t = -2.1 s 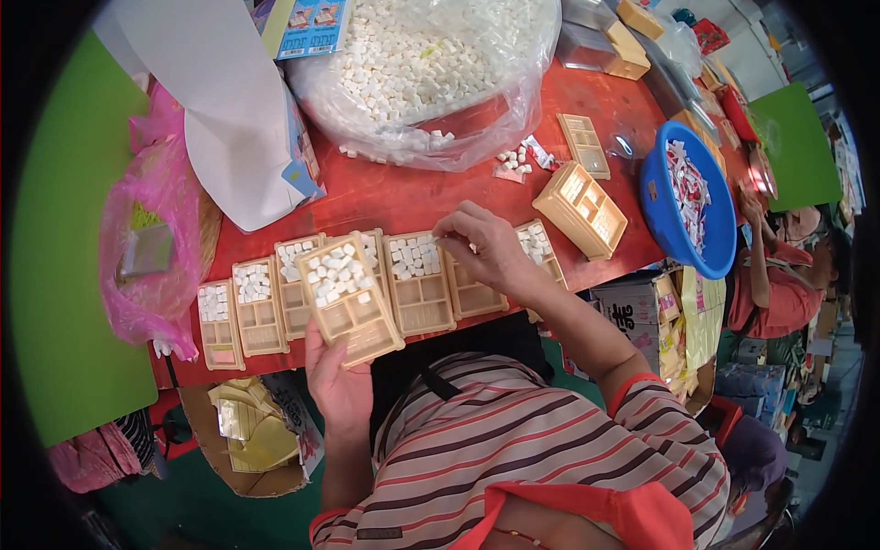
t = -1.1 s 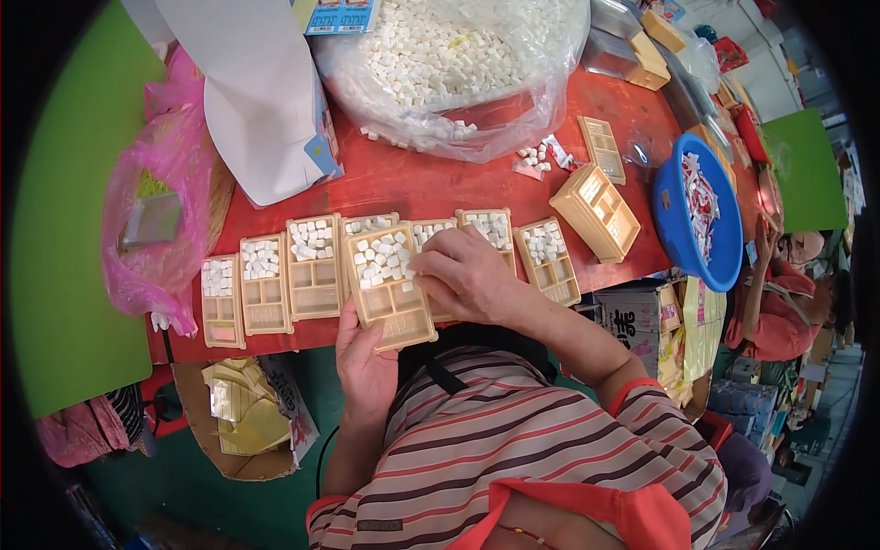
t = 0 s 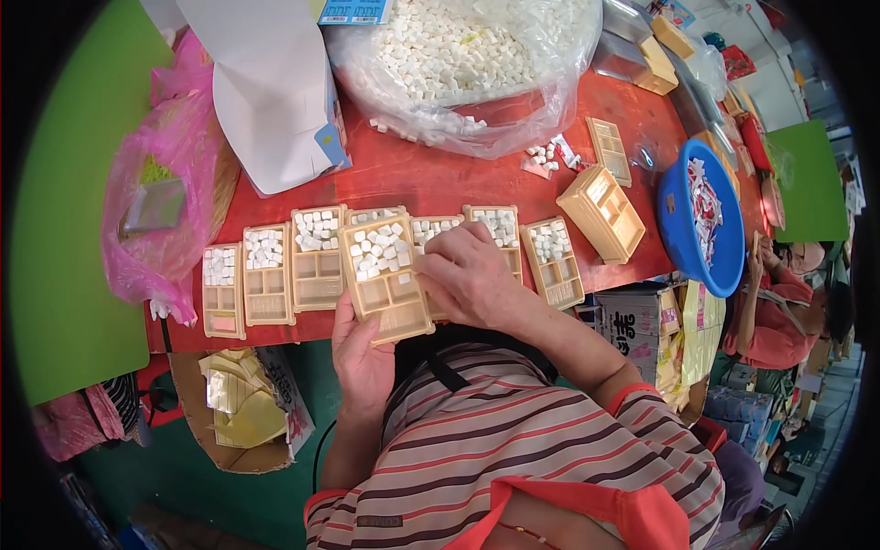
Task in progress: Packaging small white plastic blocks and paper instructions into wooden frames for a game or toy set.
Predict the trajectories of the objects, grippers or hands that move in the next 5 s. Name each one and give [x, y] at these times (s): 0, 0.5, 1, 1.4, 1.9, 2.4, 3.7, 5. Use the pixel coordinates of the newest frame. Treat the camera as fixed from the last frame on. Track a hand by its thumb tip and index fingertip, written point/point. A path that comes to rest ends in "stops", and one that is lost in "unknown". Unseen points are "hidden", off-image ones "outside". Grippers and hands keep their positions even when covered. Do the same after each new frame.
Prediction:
wooden compartment tray with white blocks: [386, 279] [407, 279] [420, 281] [436, 281] [511, 307] [531, 308] [593, 249] [595, 243]
stack of empty wooden trays: [601, 213] [601, 213] [601, 213] [601, 213] [601, 213] [571, 195] [551, 169] [551, 169]
left hand: [371, 314]/[366, 273] [388, 314]/[385, 270] [403, 315]/[399, 271] [417, 319]/[416, 273] [483, 335]/[493, 294] [503, 334]/[511, 297] [580, 279]/[561, 250] [515, 180]/[528, 137]
right hand: [430, 279]/[421, 268] [431, 275]/[431, 266] [420, 252]/[413, 241] [467, 294]/[456, 247] [591, 256]/[624, 216] [578, 234]/[596, 171] [609, 229]/[603, 199] [566, 260]/[588, 217]

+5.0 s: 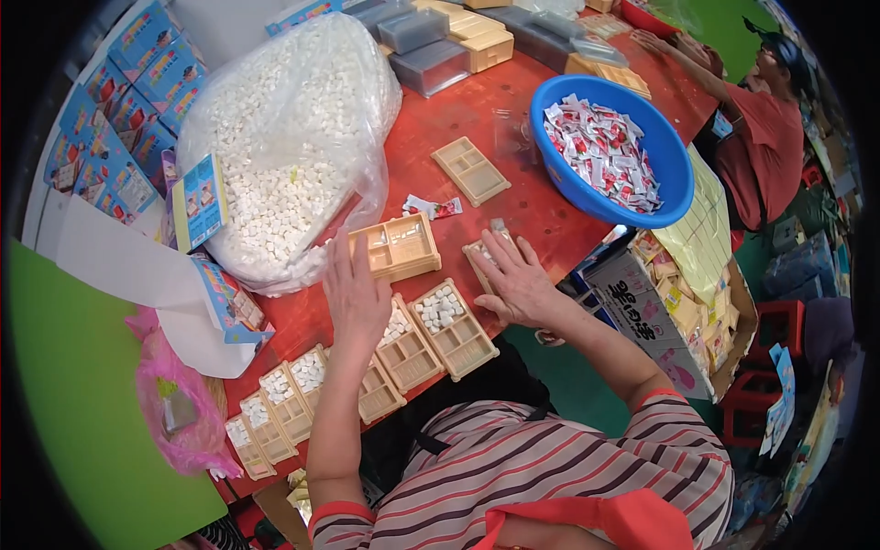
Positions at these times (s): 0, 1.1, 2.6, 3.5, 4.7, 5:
stack of empty wooden trays: [395, 249] [409, 209] [400, 180] [416, 147] [443, 110] [443, 110]
wooden compartment tray: hidden hidden hidden hidden [379, 208] [378, 267]
left hand: [377, 275]/[361, 237] [378, 231]/[351, 190] [380, 197]/[377, 179] [416, 147]/[399, 125] [323, 198]/[356, 195] [346, 252]/[367, 233]
right hand: [480, 300]/[479, 248] [444, 211]/[432, 175] [429, 175]/[415, 181] [436, 159]/[445, 165] [430, 218]/[423, 213] [403, 242]/[393, 240]

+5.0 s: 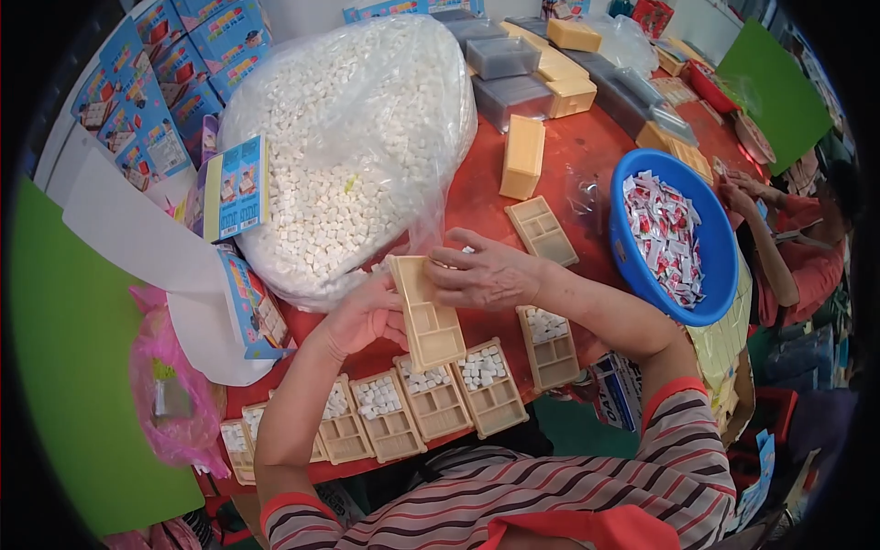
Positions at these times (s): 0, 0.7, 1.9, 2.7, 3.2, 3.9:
wooden compartment tray: [428, 312] [393, 359] [431, 362] [419, 381] [397, 392] [369, 379]
handful of small white blocks: hidden [448, 263] hidden [407, 358] [396, 368] [368, 357]
left hand: [399, 292]/[421, 271] [379, 361]/[390, 317] [417, 362]/[420, 316] [404, 383]/[408, 338] [387, 400]/[388, 354] [358, 388]/[354, 343]
right hand: [458, 291]/[449, 287] [460, 273]/[461, 259] [427, 344]/[416, 329] [410, 338]/[395, 326] [392, 243]/[392, 240] [340, 107]/[344, 108]

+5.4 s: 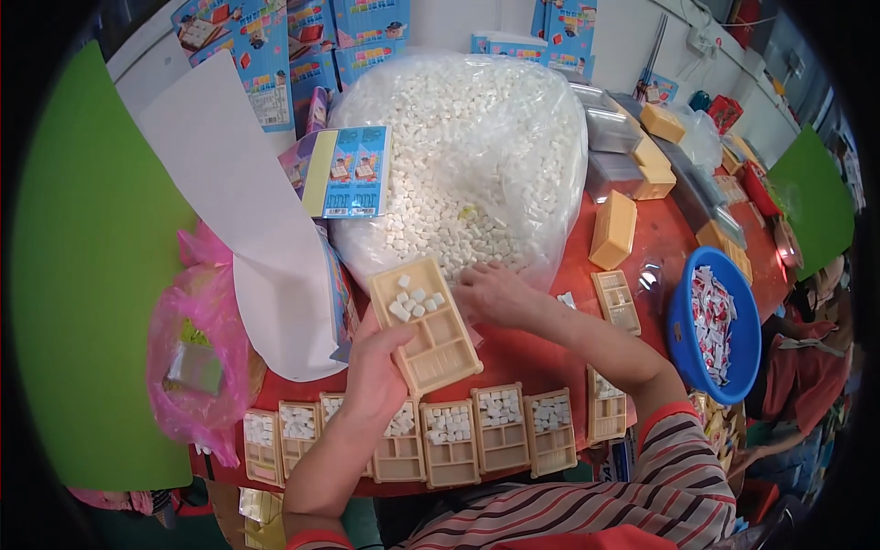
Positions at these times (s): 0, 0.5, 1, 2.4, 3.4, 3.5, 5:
wooden compartment tray: [425, 326] [433, 275] [435, 282] [438, 283] [435, 288] [437, 287] [444, 322]
handful of small white blocks: [414, 300] [427, 252] [432, 260] hidden hidden hidden hidden
left hand: [414, 329]/[412, 279] [424, 274]/[422, 242] [426, 281]/[424, 247] [427, 280]/[417, 249] [425, 288]/[421, 250] [427, 290]/[423, 250] [434, 321]/[430, 270]
right hand: [471, 302]/[463, 289] [451, 214]/[444, 206] [430, 229]/[417, 215] [480, 227]/[482, 224] [432, 270]/[423, 243] [437, 252]/[428, 234] [439, 339]/[433, 281]

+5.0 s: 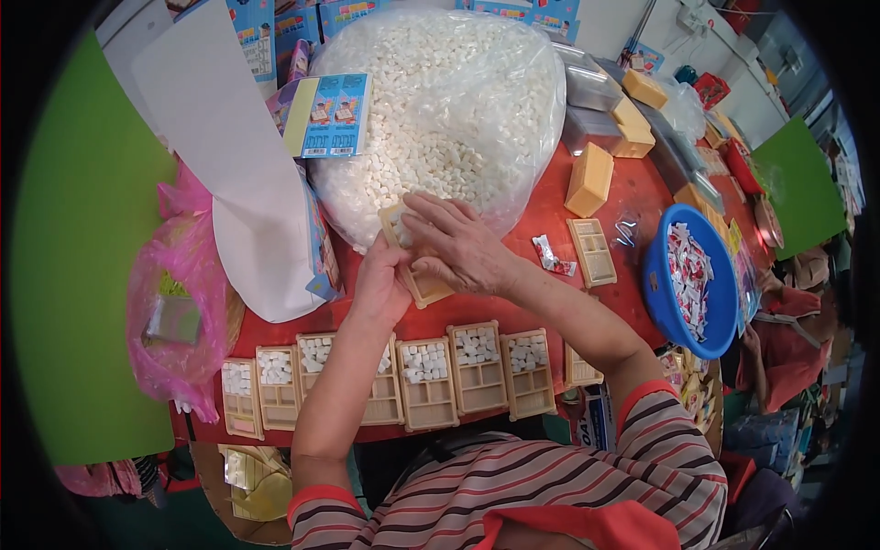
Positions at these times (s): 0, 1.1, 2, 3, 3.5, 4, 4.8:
wooden compartment tray: [419, 253] [465, 317] [513, 276] [526, 273] stops
red and white sachet: [543, 250] [543, 250] [543, 250] [543, 250] [539, 244] [536, 239] [494, 289]
left hand: [410, 254]/[406, 207] [446, 308]/[451, 266] [437, 271]/[438, 266] [481, 273]/[480, 268] [491, 288]/[493, 273] [489, 278]/[497, 247] [473, 291]/[486, 276]
right hand: [415, 270]/[409, 214] [474, 265]/[459, 245] [521, 243]/[517, 229] [491, 252]/[493, 244] [501, 245]/[501, 240] [539, 249]/[546, 245] [509, 299]/[509, 287]

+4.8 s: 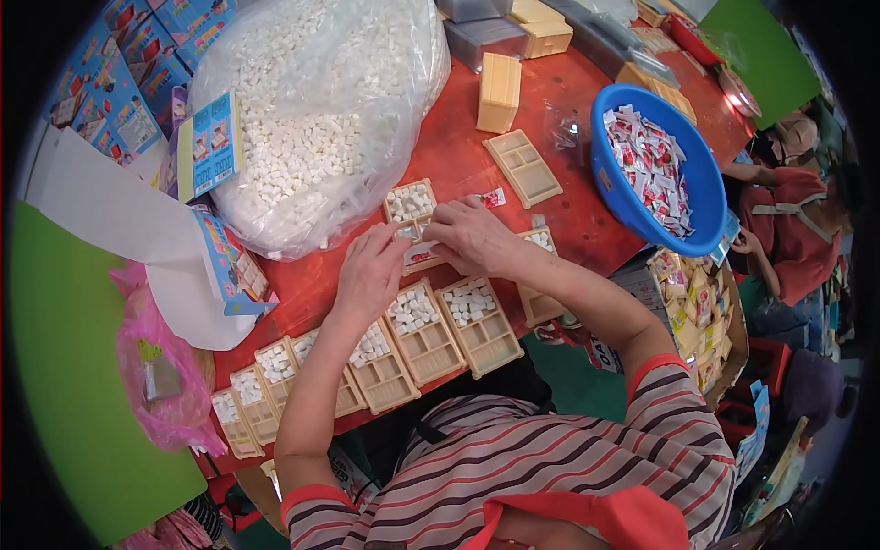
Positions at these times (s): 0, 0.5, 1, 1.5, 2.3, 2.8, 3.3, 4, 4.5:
red and white sachet: [491, 198] [491, 198] [491, 198] [491, 198] [491, 198] [491, 198] [493, 206] [496, 216] hidden
left hand: [396, 257]/[404, 238] [401, 266]/[408, 246] [402, 270]/[402, 246] [399, 262]/[400, 244] [386, 250]/[388, 240] [398, 250]/[397, 234] [414, 272]/[417, 244] [420, 266]/[425, 239] [422, 291]/[414, 263]
right hand: [439, 252]/[432, 240] [493, 213]/[486, 200] [444, 254]/[442, 246] [442, 247]/[439, 240] [437, 247]/[436, 233] [434, 241]/[438, 234] [499, 215]/[506, 206] [496, 209]/[502, 203] [460, 271]/[456, 258]

